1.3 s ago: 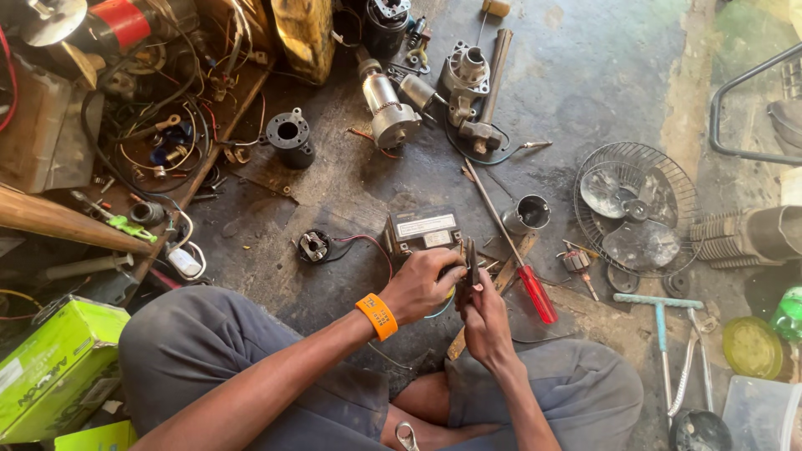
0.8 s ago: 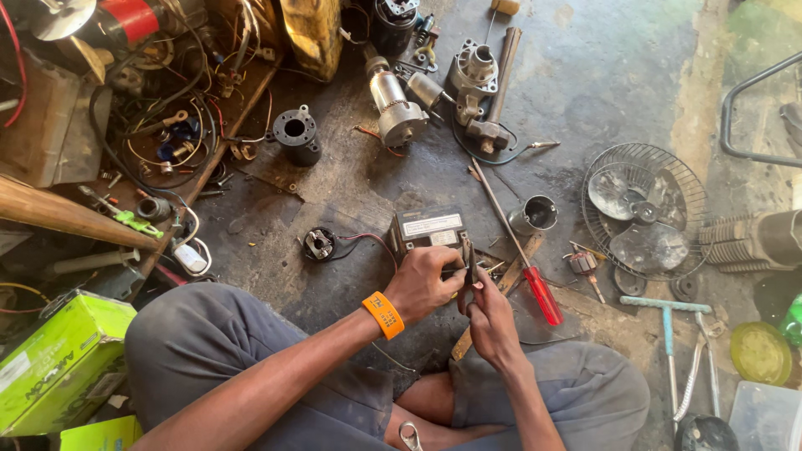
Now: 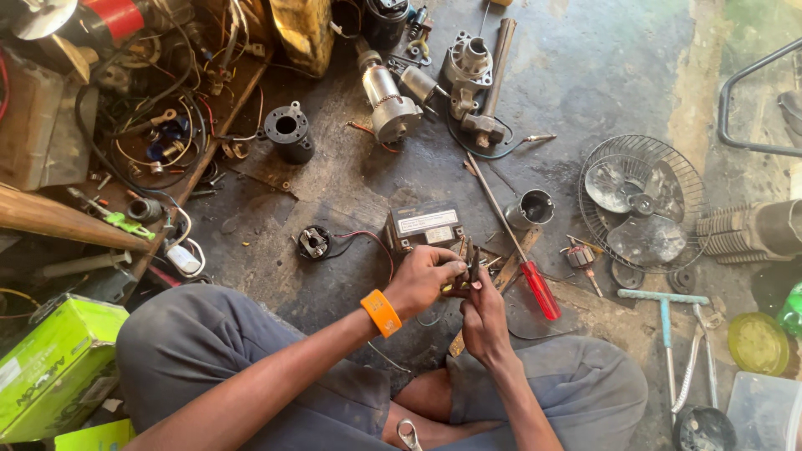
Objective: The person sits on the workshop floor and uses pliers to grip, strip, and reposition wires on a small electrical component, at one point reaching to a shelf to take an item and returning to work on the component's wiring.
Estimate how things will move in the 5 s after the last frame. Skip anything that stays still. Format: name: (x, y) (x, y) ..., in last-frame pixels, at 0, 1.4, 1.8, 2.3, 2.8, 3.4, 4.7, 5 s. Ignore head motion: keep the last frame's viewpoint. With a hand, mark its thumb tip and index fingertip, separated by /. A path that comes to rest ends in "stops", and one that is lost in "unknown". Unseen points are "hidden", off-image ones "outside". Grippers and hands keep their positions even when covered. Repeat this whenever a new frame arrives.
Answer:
red-handled needle-nose pliers: (472, 271) (473, 268) (474, 266) (482, 266) (505, 259) (516, 259) (503, 269) (509, 270)
thin wire with light-blue insulation: (444, 306) (450, 303) (453, 267) (465, 259) (454, 291) (458, 294) (477, 287) (478, 285)
left hand: (463, 266)/(468, 271) (466, 265)/(466, 266) (466, 263)/(461, 261) (474, 261)/(471, 260) (478, 262)/(457, 255) (465, 247)/(469, 241) (481, 264)/(488, 265) (485, 269)/(495, 270)
right hand: (469, 305)/(461, 269) (473, 292)/(467, 283) (471, 299)/(460, 260) (485, 297)/(471, 266) (499, 299)/(484, 258) (500, 290)/(505, 249) (500, 274)/(498, 238) (504, 275)/(499, 243)

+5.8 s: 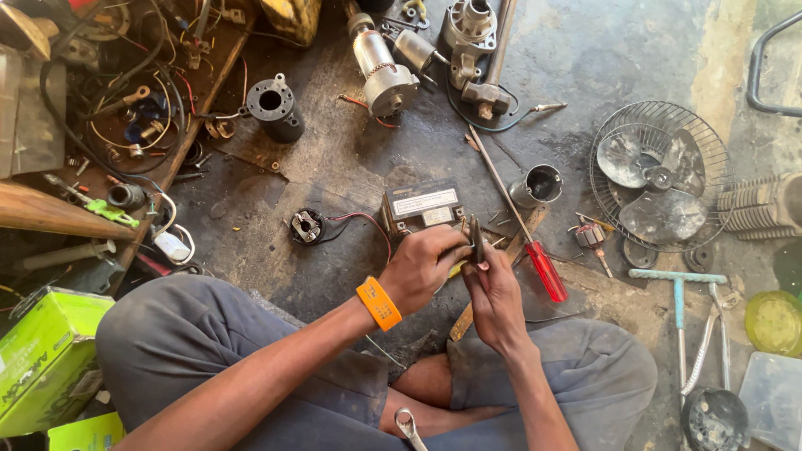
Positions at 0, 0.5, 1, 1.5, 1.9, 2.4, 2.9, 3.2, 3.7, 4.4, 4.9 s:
red-handled needle-nose pliers: (476, 248) (478, 250) (473, 250) (466, 257) (468, 254) (464, 249) (467, 243) (459, 242) (473, 264) (479, 285) (478, 259)
thin wire with light-blue insulation: (460, 254) (452, 285) (454, 252) (452, 274) (450, 291) (446, 289) (441, 287) (449, 282) (451, 281) (442, 296) (458, 294)
left hand: (465, 252)/(467, 244) (470, 253)/(476, 256) (463, 252)/(458, 248) (458, 252)/(455, 251) (462, 257)/(465, 253) (459, 260)/(449, 261) (460, 250)/(460, 249) (454, 249)/(454, 245) (460, 265)/(459, 261) (472, 275)/(469, 270) (466, 256)/(468, 268)
right hand: (468, 269)/(470, 245) (468, 268)/(473, 242) (466, 280)/(465, 250) (464, 275)/(465, 245) (463, 275)/(475, 244) (455, 277)/(453, 246) (460, 266)/(470, 235) (461, 268)/(471, 236) (467, 291)/(458, 262) (476, 302)/(456, 275) (466, 276)/(481, 231)

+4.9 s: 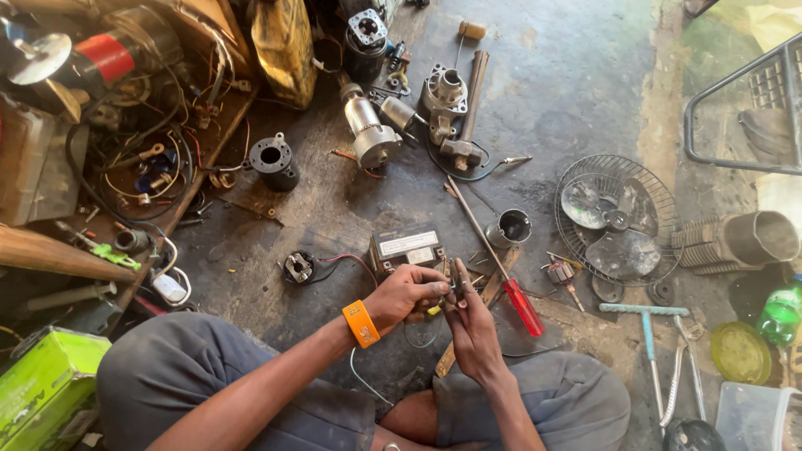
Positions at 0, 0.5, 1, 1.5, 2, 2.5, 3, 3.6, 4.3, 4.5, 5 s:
red-handled needle-nose pliers: (456, 288) (451, 288) (447, 288) (449, 321) (451, 301) (447, 291) (443, 284) (440, 280) (454, 287) (459, 285) (469, 307)
thin wire with light-blue insulation: (439, 319) (428, 322) (435, 298) (436, 303) (420, 325) (429, 301) (425, 322) (434, 291) (445, 264) (447, 265) (457, 291)
left hand: (445, 285)/(447, 296) (440, 289)/(443, 281) (437, 296)/(432, 293) (438, 309)/(434, 303) (440, 297)/(443, 293) (439, 287)/(440, 299) (437, 288)/(438, 286) (434, 241)/(448, 235) (443, 293)/(446, 278) (452, 297)/(451, 288) (459, 294)/(447, 291)
right hand: (446, 304)/(458, 263) (448, 311)/(447, 281) (444, 312)/(448, 279) (447, 337)/(434, 316) (446, 320)/(434, 296) (444, 317)/(455, 270) (437, 307)/(445, 271) (437, 297)/(435, 268) (445, 304)/(444, 288) (450, 305)/(448, 283) (462, 320)/(463, 317)

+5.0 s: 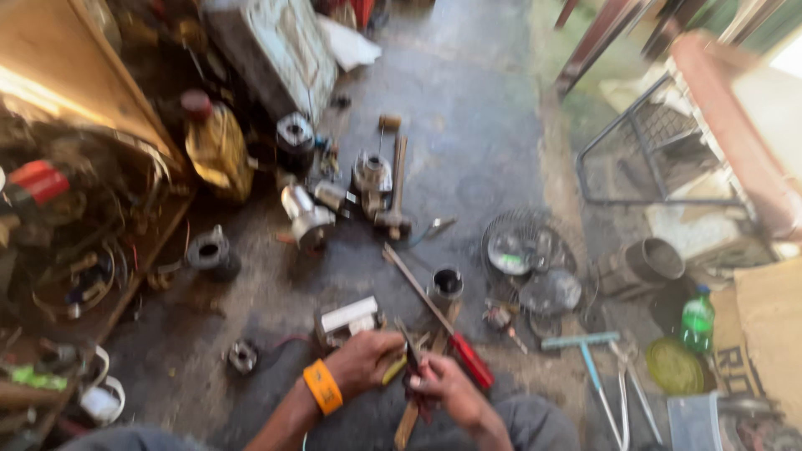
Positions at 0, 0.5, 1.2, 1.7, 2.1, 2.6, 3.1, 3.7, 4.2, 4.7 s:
red-handled needle-nose pliers: (415, 367) (416, 364) (414, 342) (411, 341) (408, 355) (408, 339) (408, 359) (423, 393) (422, 381) (408, 346)
thin wire with light-blue insulation: (400, 353) (404, 356) (401, 353) (400, 342) (395, 341) (390, 339) (397, 354) (406, 378) (406, 367) (386, 335)
left hand: (402, 356)/(391, 355) (406, 354)/(400, 354) (403, 342)/(402, 344) (404, 345)/(400, 347) (398, 358)/(397, 351) (396, 340)/(397, 340) (396, 360)/(387, 361) (404, 387)/(397, 389) (406, 376)/(399, 377) (363, 313)/(379, 312)
right hand: (410, 382)/(411, 378) (415, 385)/(406, 378) (411, 365)/(415, 325) (407, 370)/(404, 337) (410, 368)/(406, 360) (403, 360)/(409, 326) (406, 380)/(395, 353) (430, 408)/(416, 395) (420, 396)/(406, 385) (406, 356)/(409, 353)

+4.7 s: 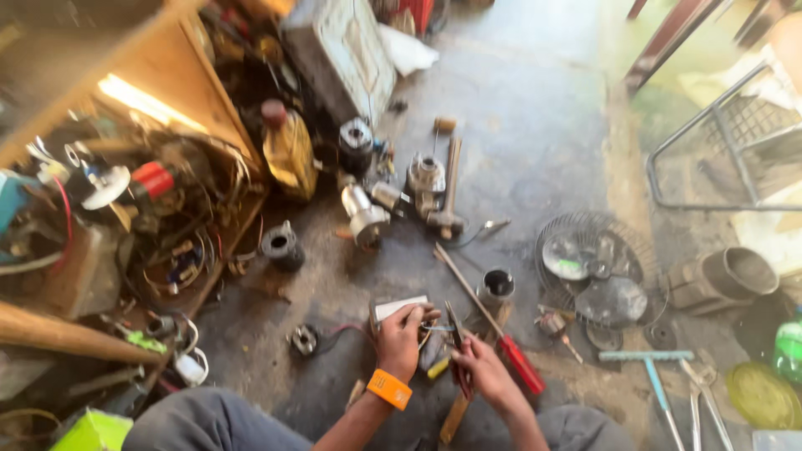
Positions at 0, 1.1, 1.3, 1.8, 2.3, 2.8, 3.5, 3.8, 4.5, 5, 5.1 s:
red-handled needle-nose pliers: (457, 342) (474, 329) (470, 329) (462, 347) (455, 352) (439, 340) (454, 356) (460, 354) (448, 337) (444, 341) (443, 342)
thin wire with light-blue insulation: (436, 328) (463, 319) (459, 313) (448, 347) (443, 348) (432, 338) (444, 350) (451, 351) (452, 337) (441, 334) (438, 340)
left hand: (415, 305)/(430, 306) (466, 317)/(461, 322) (459, 318)/(454, 322) (445, 344)/(443, 342) (439, 353)/(437, 354) (433, 342)/(434, 347) (443, 366)/(431, 367) (449, 361)/(441, 362) (451, 337)/(456, 349) (447, 342)/(448, 343) (442, 343)/(441, 339)
right hand: (455, 351)/(458, 349) (464, 345)/(467, 319) (460, 349)/(462, 322) (451, 361)/(448, 338) (448, 376)/(443, 366) (442, 362)/(445, 322) (457, 374)/(446, 356) (465, 376)/(454, 355) (448, 356)/(448, 326) (448, 364)/(444, 344) (445, 368)/(443, 342)

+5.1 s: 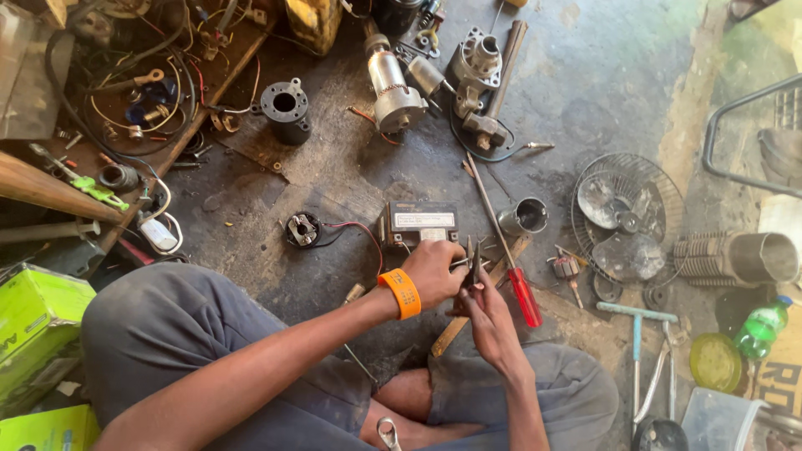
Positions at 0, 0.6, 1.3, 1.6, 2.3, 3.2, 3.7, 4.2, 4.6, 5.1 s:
red-handled needle-nose pliers: (474, 269) (480, 270) (473, 275) (479, 298) (484, 288) (436, 312) stops
thin wire with light-blue insulation: (460, 262) (464, 258) (466, 267) (470, 276) (468, 279) (469, 309) (446, 320) (413, 284) (440, 287) (414, 303)
left hand: (465, 266)/(462, 261) (470, 265)/(467, 272) (459, 277)/(456, 273) (464, 289)/(454, 285) (468, 299)/(465, 283) (466, 342)/(455, 343) (434, 311)/(437, 308) (441, 309)/(438, 309) (450, 336)/(446, 327) (468, 393)/(470, 389)
right hand: (461, 291)/(461, 264) (462, 287)/(465, 260) (468, 291)/(463, 279) (465, 313)/(471, 309) (475, 304)/(472, 280) (499, 319)/(494, 315) (466, 416)/(468, 407) outside (500, 365)/(511, 346) (431, 262)/(431, 246)

